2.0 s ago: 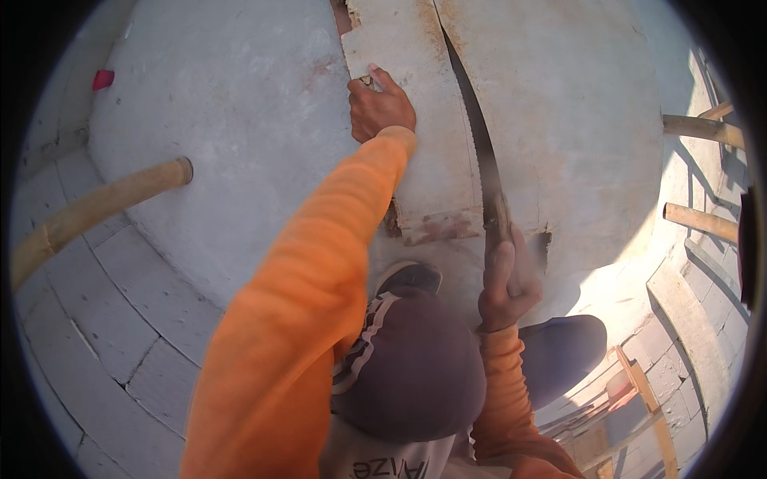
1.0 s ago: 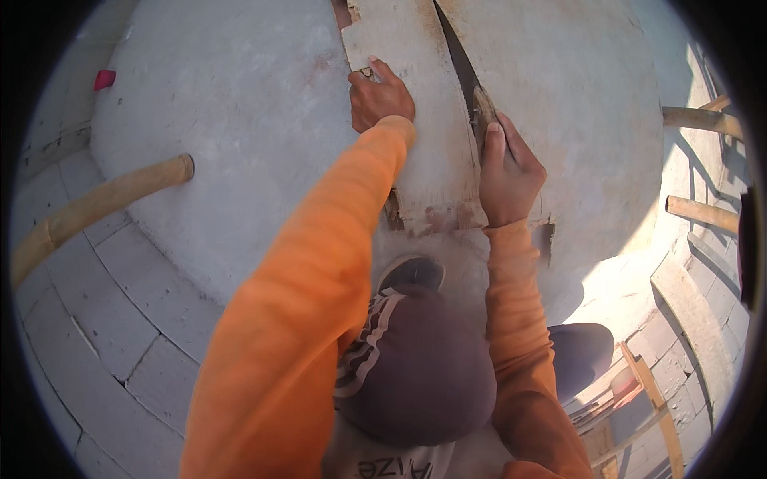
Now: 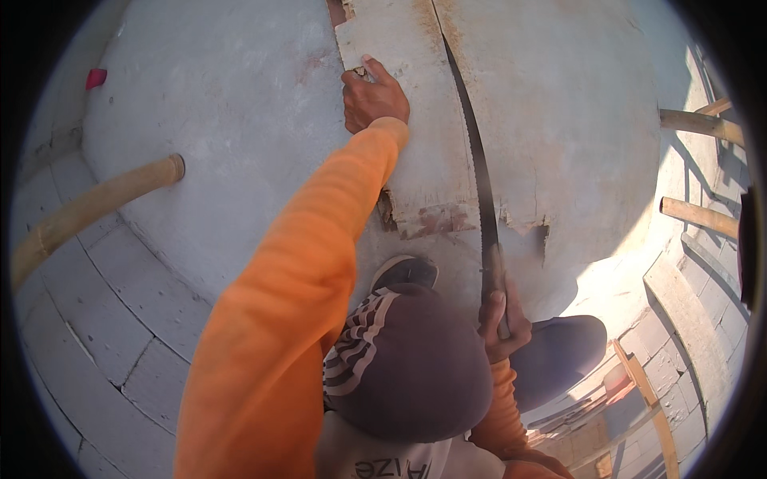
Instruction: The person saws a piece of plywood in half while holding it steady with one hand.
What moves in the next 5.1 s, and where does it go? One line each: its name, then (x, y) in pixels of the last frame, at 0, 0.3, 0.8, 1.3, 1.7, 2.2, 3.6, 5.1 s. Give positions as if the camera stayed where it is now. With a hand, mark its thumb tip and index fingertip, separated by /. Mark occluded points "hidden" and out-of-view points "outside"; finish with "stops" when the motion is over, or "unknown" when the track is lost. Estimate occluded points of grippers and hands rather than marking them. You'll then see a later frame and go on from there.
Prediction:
hand saw with wooden handle: (485, 198) (488, 139) (485, 176) (479, 188) (482, 186) (471, 84) (476, 111) (472, 143)
left hand: (368, 58)/(359, 82) (381, 67)/(370, 88) (371, 59)/(364, 81) (362, 56)/(355, 80) (369, 58)/(363, 81) (378, 57)/(370, 80) (396, 54)/(362, 77) (390, 56)/(361, 82)
right hand: (501, 271)/(509, 250) (506, 201)/(513, 183) (498, 257)/(505, 239) (492, 258)/(501, 238) (496, 254)/(504, 234) (486, 140)/(494, 124) (487, 176)/(495, 158) (487, 214)/(496, 197)

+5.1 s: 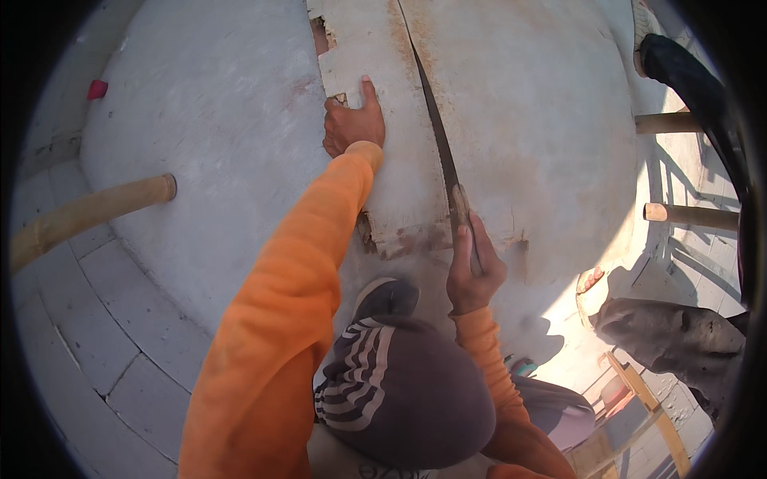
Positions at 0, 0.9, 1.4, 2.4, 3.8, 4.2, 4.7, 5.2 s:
hand saw with wooden handle: (447, 162) (459, 215) (465, 224) (460, 133) (455, 131) (455, 142) (444, 136) (451, 181)
left hand: (369, 81)/(343, 107) (368, 80)/(342, 104) (375, 77)/(350, 101) (381, 79)/(353, 102) (380, 79)/(353, 100) (375, 78)/(344, 100) (376, 78)/(341, 100) (387, 84)/(341, 103)
right hand: (463, 230)/(472, 213) (472, 292)/(483, 275) (473, 292)/(485, 274) (472, 203)/(482, 185) (470, 186)/(479, 169) (468, 226)/(478, 208) (460, 185)/(470, 170) (468, 260)/(477, 241)

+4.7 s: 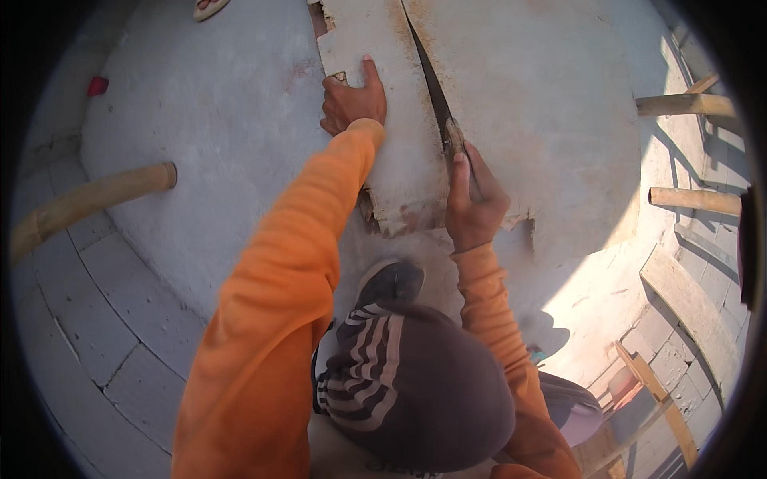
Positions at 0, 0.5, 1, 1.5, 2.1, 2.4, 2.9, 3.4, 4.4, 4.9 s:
hand saw with wooden handle: (442, 113) (451, 158) (461, 125) (459, 122) (461, 205) (456, 133) (452, 159) (456, 190) (466, 217) (465, 214)
left hand: (373, 62)/(340, 85) (385, 67)/(340, 88) (391, 64)/(346, 85) (394, 65)/(348, 84) (381, 64)/(338, 86) (392, 64)/(348, 85) (386, 68)/(342, 89) stops
right hand: (460, 160)/(469, 146) (471, 237)/(480, 218) (472, 199)/(482, 181) (474, 196)/(484, 178) (479, 279)/(489, 260) (479, 212)/(486, 193) (475, 224)/(486, 204) (473, 255)/(482, 235) (479, 299)/(487, 279) (480, 291)/(490, 272)

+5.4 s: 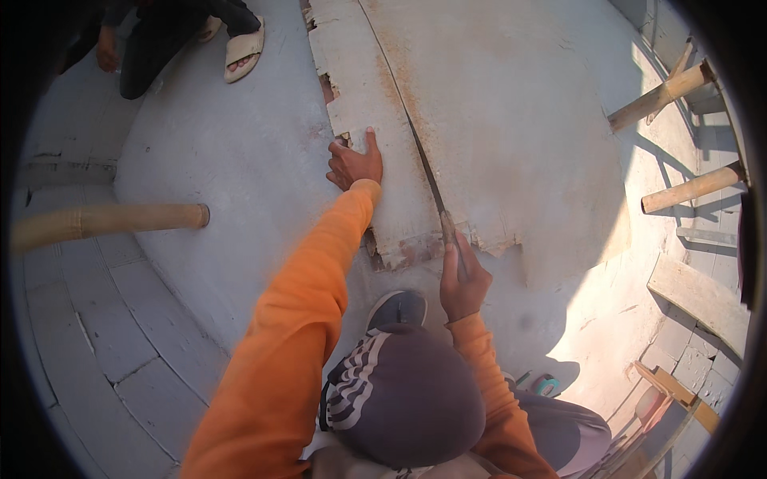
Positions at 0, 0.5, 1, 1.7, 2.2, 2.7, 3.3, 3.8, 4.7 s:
hand saw with wooden handle: (439, 201) (435, 200) (435, 191) (458, 254) (462, 272) (464, 277) (438, 203) (434, 196) (438, 194)
left hand: (366, 132)/(334, 143) (380, 157)/(329, 155) (388, 171)/(350, 184) (383, 174)/(355, 187) (386, 173)/(359, 187) (387, 171)/(362, 186) (383, 172)/(358, 189) stops
right hand: (444, 249)/(453, 232) (451, 251)/(458, 233) (455, 244)/(461, 227) (485, 323)/(490, 305) (489, 347)/(495, 329) (487, 342)/(493, 325) (465, 267)/(471, 252) (456, 249)/(461, 233) (457, 254)/(465, 236)

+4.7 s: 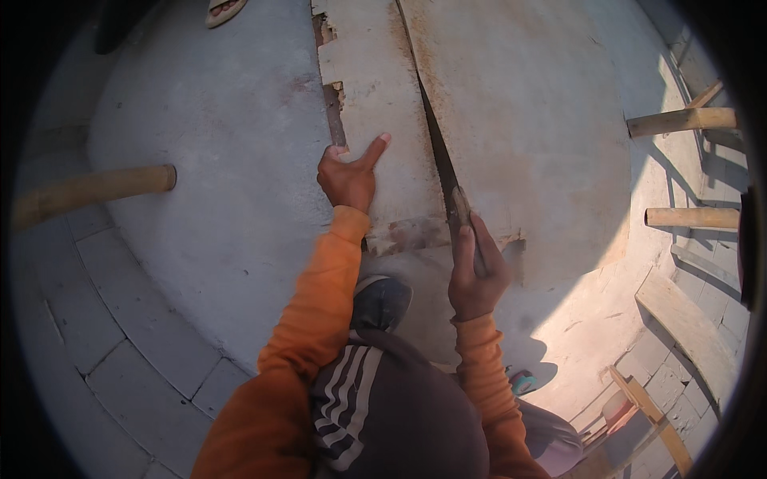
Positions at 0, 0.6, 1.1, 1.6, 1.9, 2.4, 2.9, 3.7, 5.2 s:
hand saw with wooden handle: (447, 175) (440, 219) (450, 244) (458, 265) (440, 177) (441, 216) (455, 253) (439, 187) (459, 271)
right hand: (461, 248)/(472, 228) (461, 292)/(470, 273) (466, 318)/(476, 299) (469, 340)/(479, 321) (459, 254)/(470, 234) (461, 288)/(471, 266) (467, 325)/(478, 306) (455, 261)/(466, 242) (468, 345)/(478, 327)

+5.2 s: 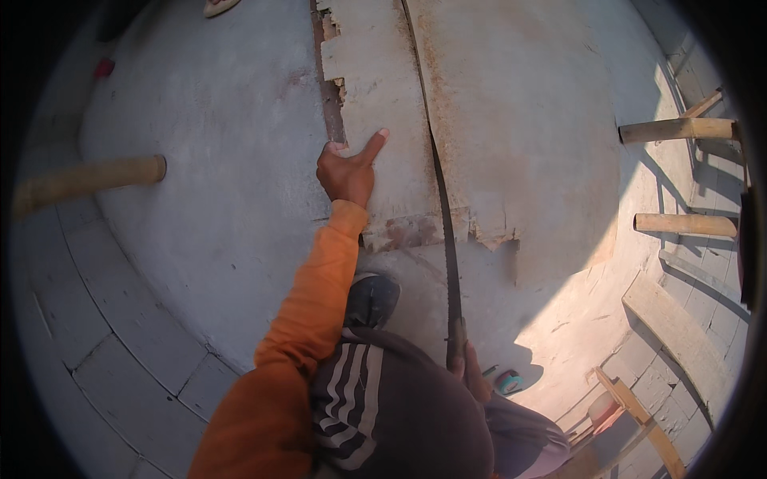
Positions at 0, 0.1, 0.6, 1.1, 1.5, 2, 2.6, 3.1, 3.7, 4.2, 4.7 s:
hand saw with wooden handle: (452, 269) (457, 268) (448, 244) (444, 212) (449, 250) (446, 209) (445, 208) (446, 228) (436, 218) (441, 246) (447, 272)
left hand: (384, 134)/(353, 148) (388, 136)/(353, 149) (385, 137)/(354, 151) (383, 135)/(355, 150) (388, 134)/(359, 149) (371, 157)/(349, 161) (400, 190)/(379, 181) (398, 186)/(376, 175) (384, 187)/(367, 178) (389, 182)/(371, 176) (392, 180)/(375, 171)
right hand: (460, 343)/(470, 325) (462, 333)/(471, 315) (463, 312)/(470, 294) (463, 293)/(468, 276) (460, 327)/(467, 310) (456, 283)/(473, 263) (457, 275)/(467, 259) (463, 312)/(470, 295) (451, 288)/(460, 270) (454, 322)/(463, 305) (457, 356)/(468, 339)

